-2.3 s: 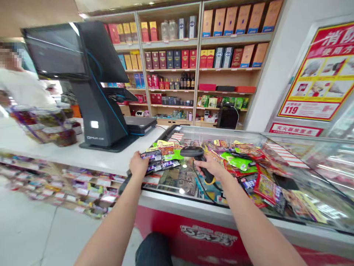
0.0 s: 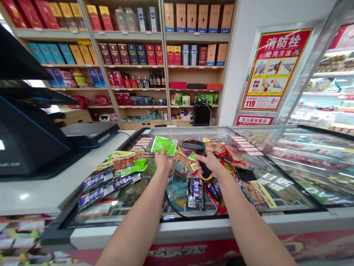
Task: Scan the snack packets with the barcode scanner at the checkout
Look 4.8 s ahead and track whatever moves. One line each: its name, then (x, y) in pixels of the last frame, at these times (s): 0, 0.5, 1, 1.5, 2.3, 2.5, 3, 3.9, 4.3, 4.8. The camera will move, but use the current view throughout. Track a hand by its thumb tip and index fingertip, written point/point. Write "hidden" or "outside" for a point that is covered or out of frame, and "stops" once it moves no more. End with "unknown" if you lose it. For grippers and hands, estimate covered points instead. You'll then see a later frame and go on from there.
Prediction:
black and yellow barcode scanner: (198, 152) (205, 156) (205, 152) (205, 152) (192, 156) (185, 160) (162, 168) (228, 155) (262, 169) (238, 153)
bright green snack packet: (164, 146) (167, 145) (169, 146) (168, 146) (148, 150) (121, 159) (103, 177) stops
black and purple snack packet: (196, 194) (196, 194) (196, 194) (196, 194) (196, 194) (196, 194) (196, 194) (196, 194) (196, 193) (183, 147)
left hand: (167, 145)/(163, 150) (170, 145)/(166, 151) (172, 147)/(168, 149) (172, 146)/(168, 149) (152, 152)/(146, 152) (126, 160)/(120, 157) (103, 176)/(96, 170) (198, 184)/(188, 179) (199, 193)/(196, 177) (182, 149)/(177, 148)
right hand: (192, 157)/(197, 159) (198, 161)/(202, 160) (197, 157)/(201, 157) (197, 156)/(203, 158) (185, 161)/(191, 162) (176, 165)/(183, 165) (154, 174)/(162, 173) (220, 161)/(224, 161) (256, 172)/(250, 171) (231, 156)/(229, 157)

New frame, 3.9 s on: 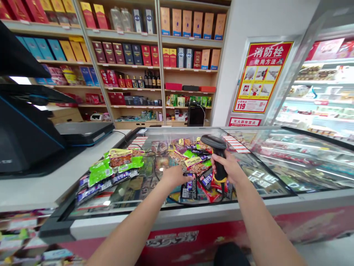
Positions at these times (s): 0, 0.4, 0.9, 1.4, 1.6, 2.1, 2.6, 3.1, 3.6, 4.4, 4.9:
black and yellow barcode scanner: (217, 151) (244, 161) (224, 148) (200, 144) (200, 148) (201, 150) (201, 151) (187, 149) (160, 159) (169, 150) (210, 148)
black and purple snack packet: (189, 188) (189, 187) (178, 145) (174, 139) (171, 139) (171, 140) (171, 140) (153, 141) (108, 154) (109, 166) (109, 166)
left hand: (191, 178)/(182, 174) (192, 186)/(189, 173) (177, 147)/(173, 146) (171, 140)/(170, 140) (168, 141)/(168, 143) (168, 142)/(168, 144) (168, 142)/(168, 143) (151, 143)/(151, 144) (103, 155)/(104, 157) (137, 154)/(134, 148) (198, 168)/(187, 161)
right hand: (210, 155)/(214, 156) (239, 164)/(235, 164) (219, 150)/(218, 152) (194, 146)/(197, 150) (195, 150)/(197, 152) (196, 153)/(198, 155) (195, 153)/(198, 156) (181, 152)/(186, 156) (153, 163)/(160, 163) (161, 156)/(168, 157) (204, 148)/(207, 150)

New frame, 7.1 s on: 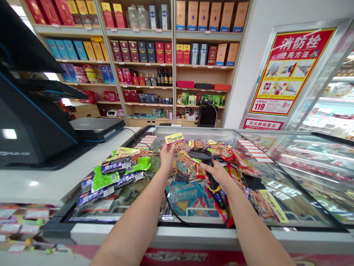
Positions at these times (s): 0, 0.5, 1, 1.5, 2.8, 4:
black and yellow barcode scanner: (205, 160) (193, 157) (154, 165) (140, 169) (232, 158) (210, 162)
yellow-topped snack packet: (176, 143) (167, 143) (125, 150) (116, 159) (117, 168) (117, 168)
black and purple snack packet: (219, 197) (219, 197) (219, 197) (219, 197) (215, 182) (180, 148)
left hand: (175, 145)/(173, 144) (168, 145)/(166, 144) (125, 150)/(123, 150) (114, 158)/(107, 151) (209, 176)/(204, 174) (178, 147)/(174, 145)
right hand: (198, 165)/(203, 167) (186, 161)/(193, 164) (143, 172)/(154, 169) (125, 176)/(139, 174) (225, 158)/(227, 160) (203, 166)/(207, 168)

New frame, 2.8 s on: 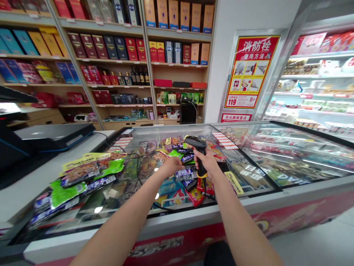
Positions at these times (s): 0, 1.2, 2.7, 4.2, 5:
black and yellow barcode scanner: (199, 150) (181, 156) (180, 159) (138, 163) (197, 154)
black and purple snack packet: (186, 174) (154, 148) (153, 150) (72, 211) (72, 211)
left hand: (184, 169)/(179, 168) (153, 147)/(149, 145) (152, 148)/(149, 149) (98, 172)/(97, 169) (191, 184)/(184, 177)
right hand: (192, 150)/(196, 152) (174, 161)/(180, 162) (173, 163)/(179, 165) (125, 171)/(137, 169) (190, 154)/(193, 154)

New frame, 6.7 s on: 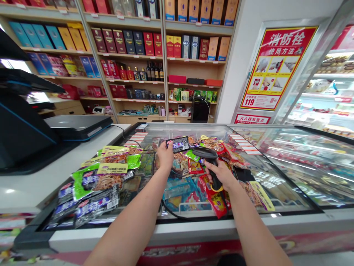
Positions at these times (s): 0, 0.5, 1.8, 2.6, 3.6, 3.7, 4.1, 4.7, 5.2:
black and yellow barcode scanner: (209, 160) (210, 160) (199, 154) (157, 157) (217, 151) (218, 151) (216, 153) (208, 156) (205, 157)
black and purple snack packet: (178, 145) (178, 144) (166, 146) (129, 155) stops
black and purple snack packet: (205, 158) (205, 158) (205, 158) (205, 158) (195, 149) (194, 148) (190, 145) (171, 140) (172, 142)
left hand: (171, 142)/(172, 146) (171, 142)/(171, 146) (162, 144)/(164, 146) (120, 151)/(119, 148) (198, 146)/(192, 150) unknown
right hand: (203, 163)/(207, 165) (202, 164)/(208, 167) (192, 158)/(197, 159) (147, 160)/(155, 161) (212, 150)/(210, 152) (213, 151)/(211, 152) (211, 153)/(210, 155) (201, 159)/(204, 162) (198, 161)/(203, 164)

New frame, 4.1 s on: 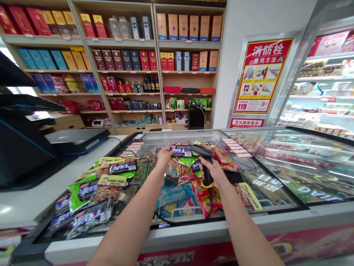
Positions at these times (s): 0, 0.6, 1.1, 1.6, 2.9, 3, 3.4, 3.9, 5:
black and yellow barcode scanner: (205, 158) (197, 162) (195, 163) (196, 163) (132, 172) (134, 170) (177, 156) (205, 158) (199, 165)
black and purple snack packet: (181, 151) (164, 148) (165, 150) (166, 150) hidden hidden (111, 163) stops
yellow-topped snack packet: hidden (173, 165) (173, 165) (173, 165) (173, 165) (173, 165) (173, 164) (173, 163) (172, 151)
left hand: (177, 148)/(173, 150) (162, 149)/(162, 148) (163, 151)/(163, 149) (164, 151)/(164, 150) (104, 162)/(98, 157) (111, 158)/(107, 152) (167, 159)/(165, 156) (175, 163)/(171, 160) (172, 151)/(170, 150)
right hand: (199, 158)/(200, 160) (190, 165)/(195, 167) (188, 166)/(194, 169) (187, 167)/(193, 169) (121, 180)/(132, 176) (125, 177)/(135, 174) (167, 160)/(173, 162) (199, 159)/(200, 161) (192, 168)/(198, 169)

